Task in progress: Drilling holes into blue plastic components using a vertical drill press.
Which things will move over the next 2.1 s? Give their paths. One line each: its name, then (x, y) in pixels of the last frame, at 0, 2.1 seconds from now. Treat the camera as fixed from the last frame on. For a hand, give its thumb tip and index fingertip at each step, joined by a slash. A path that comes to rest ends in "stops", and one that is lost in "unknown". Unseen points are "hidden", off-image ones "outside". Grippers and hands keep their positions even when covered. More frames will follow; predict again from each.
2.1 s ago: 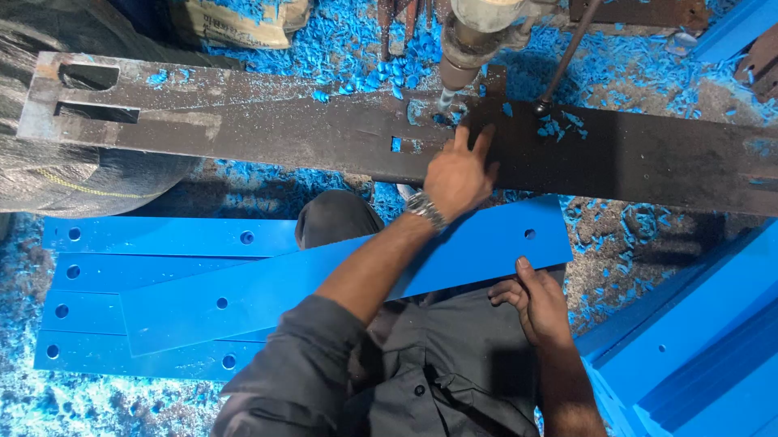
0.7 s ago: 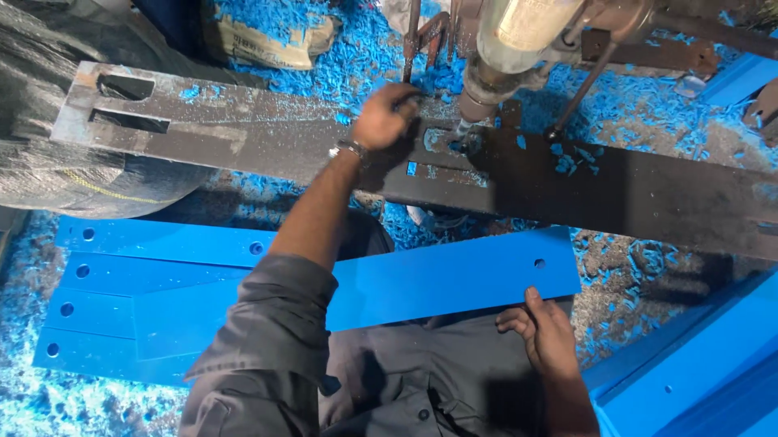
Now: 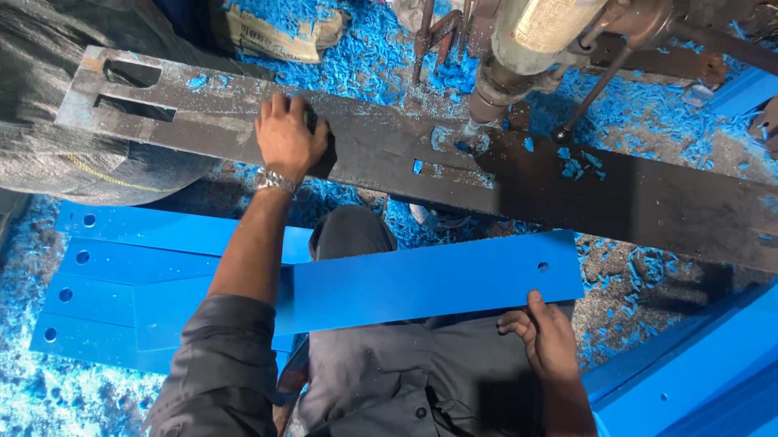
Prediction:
long blue plastic strip with holes: (359, 289) (326, 284)
spoked metal drill press feed handle: (650, 27) (722, 22)
left hand: (323, 121)/(305, 109) (389, 300)/(406, 236)
right hand: (537, 294)/(514, 300) outside

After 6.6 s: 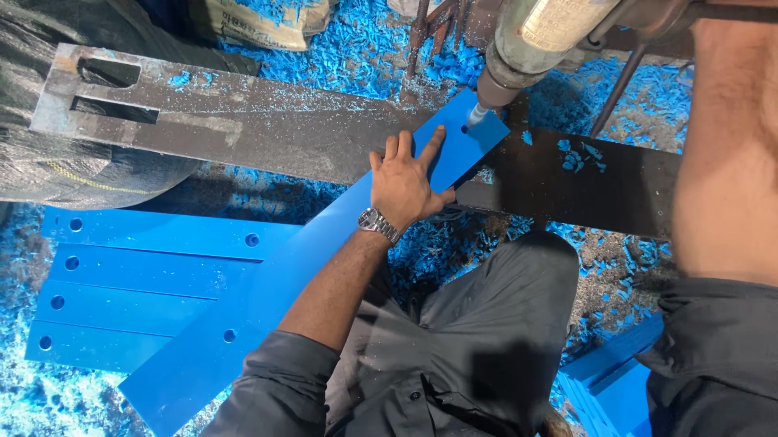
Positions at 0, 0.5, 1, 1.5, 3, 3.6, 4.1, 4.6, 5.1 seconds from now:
long blue plastic strip with holes: (319, 255) (316, 261) (315, 260) (315, 258) (317, 256) (314, 249) (307, 242) (298, 227) (299, 228)
spoked metal drill press feed handle: hidden hidden (653, 20) (684, 47) (648, 46) (653, 49) (645, 54) stops
left hand: (451, 196)/(440, 125) (452, 196)/(442, 125) (450, 196)/(440, 123) (449, 195)/(438, 124) (450, 191)/(438, 121) (450, 187)/(409, 114) (445, 189)/(403, 125) (430, 194)/(388, 130) (430, 195)/(387, 129)

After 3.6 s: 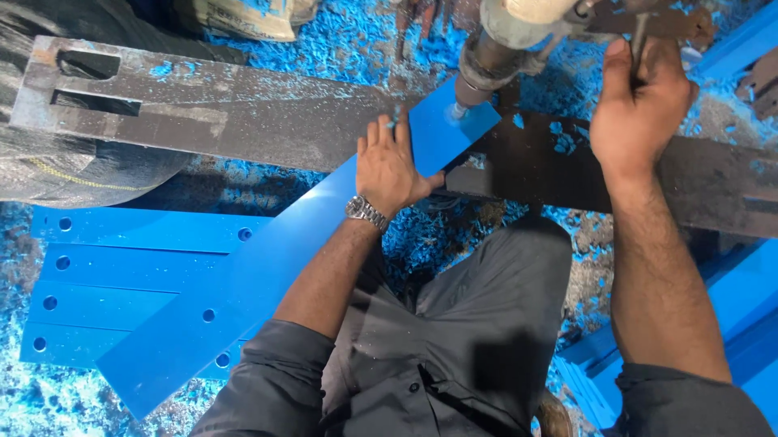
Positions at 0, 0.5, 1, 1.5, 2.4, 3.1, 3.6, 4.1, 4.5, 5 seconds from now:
long blue plastic strip with holes: (304, 243) (297, 236) (287, 221) (288, 222) (286, 209) (281, 207) (284, 207) (282, 201) (283, 204) (279, 192)
spoked metal drill press feed handle: (639, 34) (632, 39) (634, 33) (630, 35) (626, 48) stops
left hand: (440, 178)/(397, 105) (435, 181)/(391, 116) (420, 186)/(376, 121) (420, 187)/(376, 121) (418, 184)/(379, 121) (414, 185)/(377, 115) (414, 187)/(378, 119) (412, 187)/(380, 114) stops
right hand: (620, 58)/(623, 83) (611, 58)/(611, 79) (614, 55)/(614, 78) (607, 55)/(603, 74) (602, 56)/(597, 74) (607, 47)/(606, 66) (601, 52)/(599, 70) (603, 47)/(603, 67) (604, 41)/(603, 62) (599, 37)/(602, 57)

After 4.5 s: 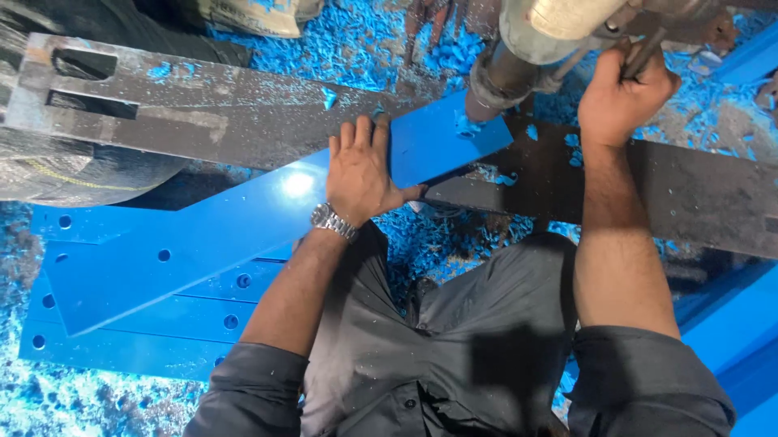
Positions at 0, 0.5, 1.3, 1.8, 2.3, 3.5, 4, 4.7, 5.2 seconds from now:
long blue plastic strip with holes: (282, 208) (279, 195) (277, 188) (274, 186) (276, 199) (272, 209) (273, 210) (334, 271) (330, 309)
spoked metal drill press feed handle: (647, 46) (648, 43) (653, 39) (655, 41) (648, 33) hidden hidden (606, 133) (606, 133)
left hand: (419, 193)/(382, 114) (417, 189)/(382, 112) (412, 195)/(384, 113) (407, 199)/(382, 114) (408, 197)/(377, 116) (412, 199)/(378, 122) (411, 211)/(382, 132) (433, 294)/(411, 206) (463, 333)/(461, 252)
right hand: (628, 40)/(625, 63) (621, 36)/(624, 58) (626, 27)/(632, 41) (628, 50)/(664, 40) (616, 55)/(647, 36) unknown

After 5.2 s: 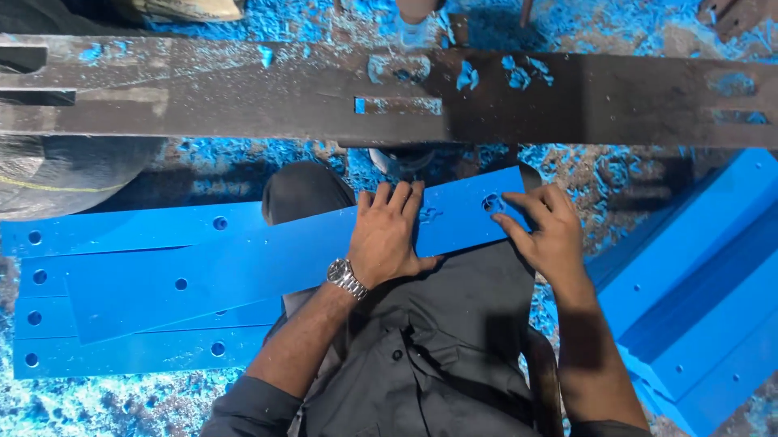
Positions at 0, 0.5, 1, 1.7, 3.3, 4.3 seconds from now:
long blue plastic strip with holes: (304, 255) (312, 268) (320, 268) (318, 274) (449, 262) (324, 220)
left hand: (433, 261)/(418, 183) (453, 286)/(448, 208) (455, 286)/(451, 205) (536, 414)/(551, 391) (315, 302)/(272, 282) (215, 274)/(198, 279)
right hand: (495, 221)/(508, 195) (515, 218)/(518, 218) (483, 290)/(488, 288) (439, 243)/(444, 217) unknown

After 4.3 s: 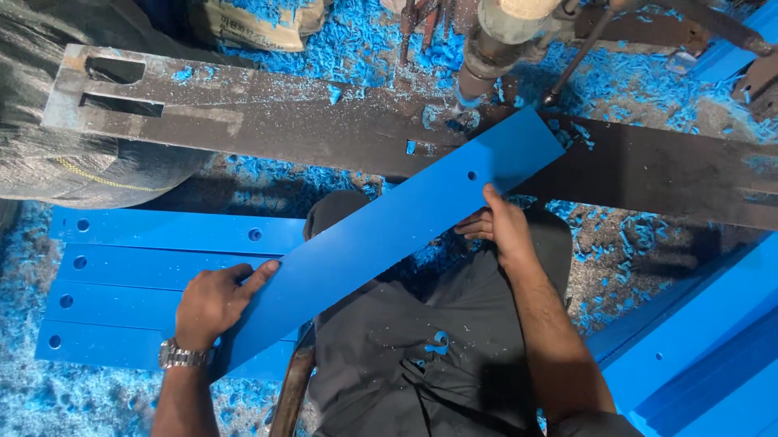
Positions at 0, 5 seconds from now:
long blue plastic strip with holes: (377, 239) (377, 195)
spoked metal drill press feed handle: (626, 6) outside
left hand: (272, 277)/(251, 278) (452, 172)/(439, 100)
right hand: (489, 190)/(469, 210) outside/(766, 29)

